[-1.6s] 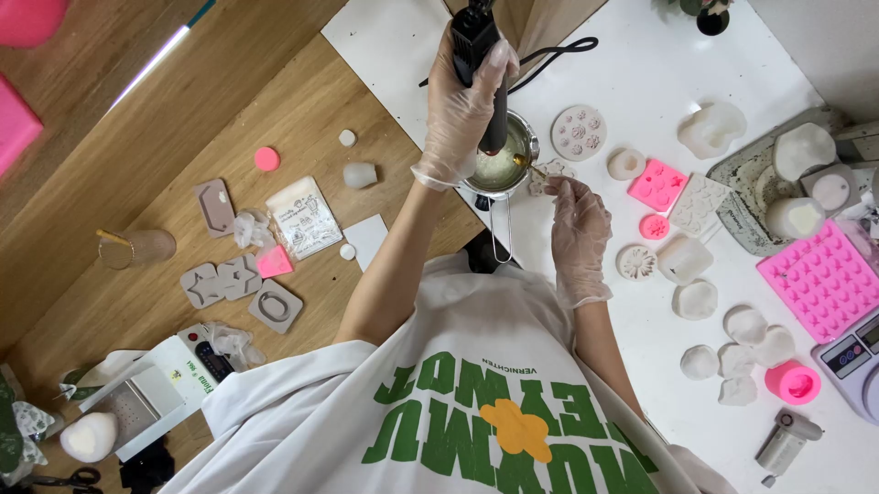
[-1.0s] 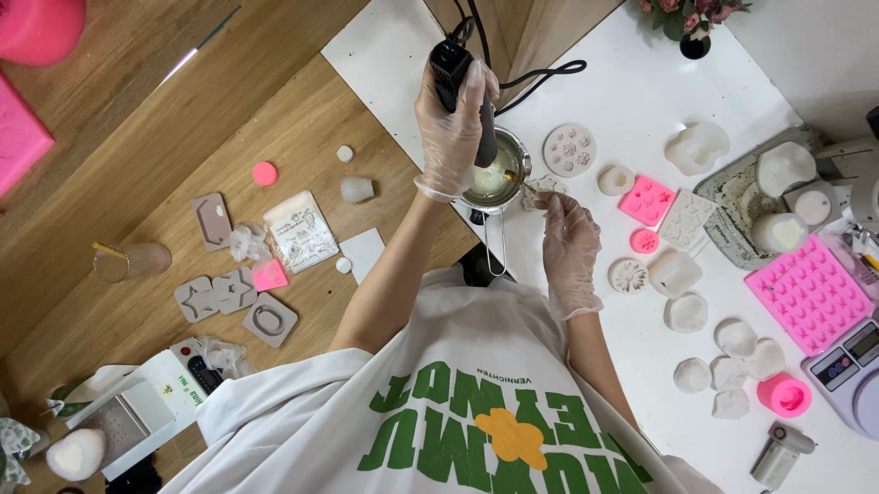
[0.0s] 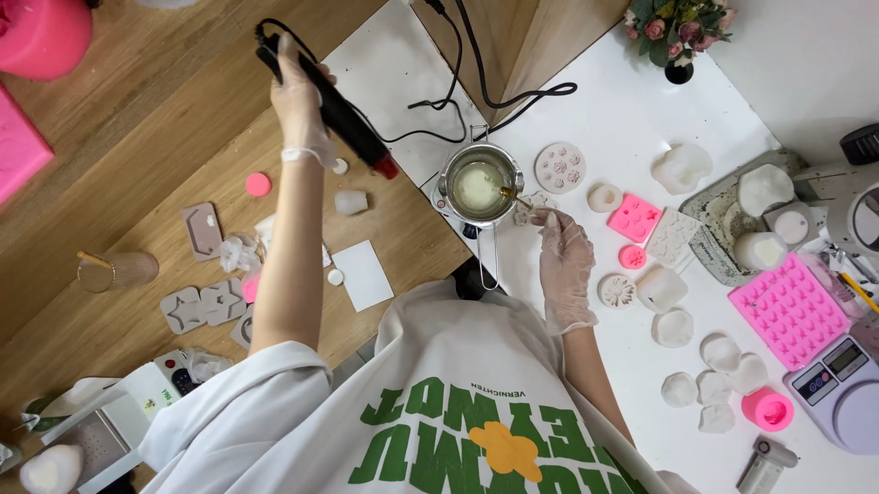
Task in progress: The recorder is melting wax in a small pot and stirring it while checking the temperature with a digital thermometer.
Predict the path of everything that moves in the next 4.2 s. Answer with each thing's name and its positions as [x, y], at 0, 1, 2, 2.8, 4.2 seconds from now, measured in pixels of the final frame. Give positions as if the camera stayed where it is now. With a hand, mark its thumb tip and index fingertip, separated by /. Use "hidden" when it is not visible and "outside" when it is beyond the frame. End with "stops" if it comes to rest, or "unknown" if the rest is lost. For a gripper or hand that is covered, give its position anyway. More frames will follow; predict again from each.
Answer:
black heat gun with red nozzle: [330, 107] [360, 147] [358, 147] [353, 149] [340, 147]
small gold stirring spoon: [519, 200] [488, 173] [493, 179] [492, 178] [478, 181]
left hand: [284, 38]/[305, 58] [328, 90]/[328, 121] [327, 82]/[324, 107] [311, 72]/[332, 90] [463, 248]/[461, 251]
right hand: [550, 220]/[539, 212] [512, 178]/[501, 186] [520, 175]/[509, 184] [520, 179]/[508, 181] [499, 184]/[495, 191]

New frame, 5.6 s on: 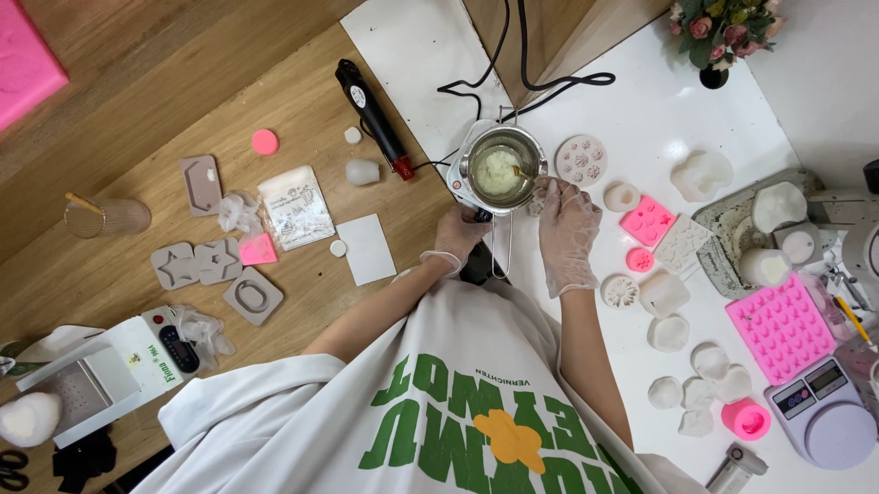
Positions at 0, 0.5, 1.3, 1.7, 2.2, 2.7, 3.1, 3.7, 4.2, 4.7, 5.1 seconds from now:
small gold stirring spoon: [527, 176] [528, 177] [529, 176] [530, 176] [530, 176] [530, 176] [529, 177] [531, 172] [517, 175] [516, 172] [524, 148]
left hand: [490, 227]/[473, 219] [494, 225]/[476, 219] [493, 221]/[482, 217] [490, 222]/[479, 215] [493, 222]/[484, 214] [493, 219]/[488, 214] [494, 220]/[485, 213] [492, 217]/[486, 216] [492, 215]/[487, 215] [493, 227]/[495, 237] [477, 223]/[481, 240]
right hand: [551, 183]/[540, 185] [549, 185]/[536, 186] [551, 184]/[537, 185] [551, 185]/[537, 184] [552, 187]/[538, 185] [551, 186]/[537, 185] [552, 186]/[537, 186] [554, 181]/[540, 181] [537, 157]/[536, 165] [539, 149]/[537, 163] [538, 143]/[538, 154]

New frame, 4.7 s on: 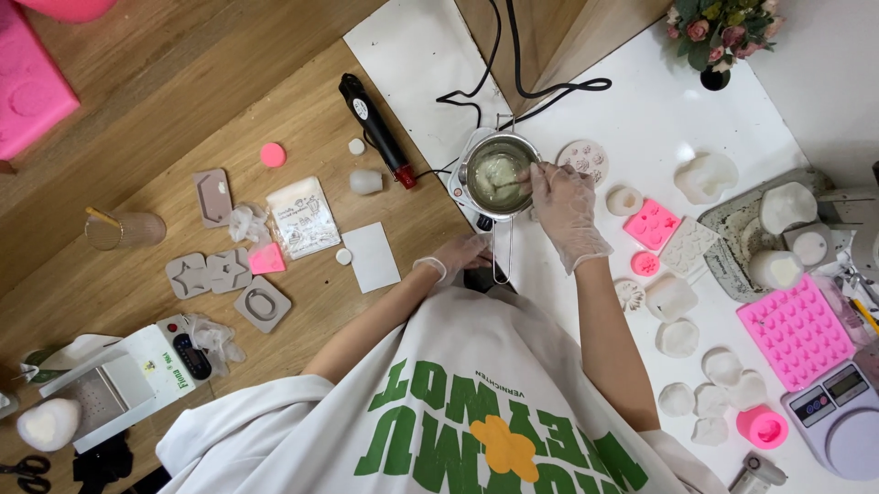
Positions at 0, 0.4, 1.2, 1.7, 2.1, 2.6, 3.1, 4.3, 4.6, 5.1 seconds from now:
small gold stirring spoon: [511, 184] [518, 161] [514, 161] [511, 167] [506, 176] [500, 184] [503, 181] [505, 182] [518, 176] [515, 169]
left hand: [492, 239]/[495, 248] [475, 234]/[480, 251] [457, 225]/[453, 198] [411, 371]/[456, 363] unknown

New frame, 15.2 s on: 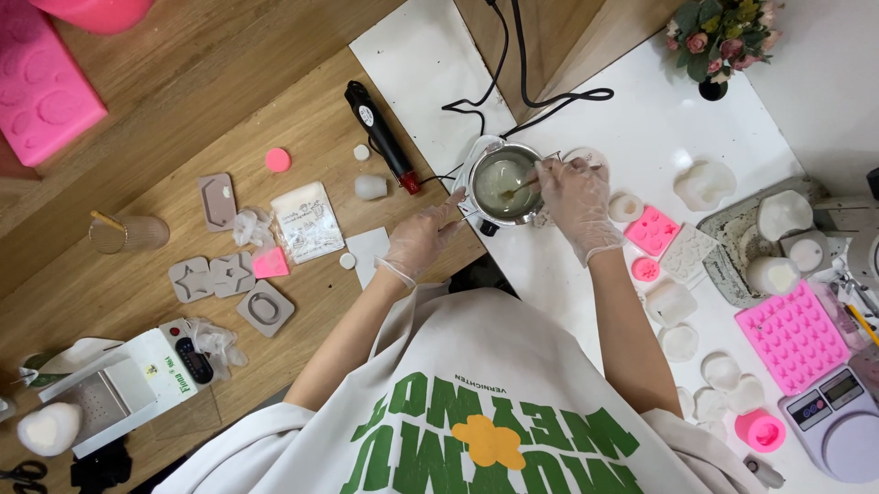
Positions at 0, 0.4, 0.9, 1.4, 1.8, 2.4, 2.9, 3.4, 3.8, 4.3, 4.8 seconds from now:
small gold stirring spoon: [521, 188] [526, 165] [529, 167] [520, 171] [522, 187] [527, 173] [519, 183] [526, 187] [520, 181] [529, 174] [540, 191]

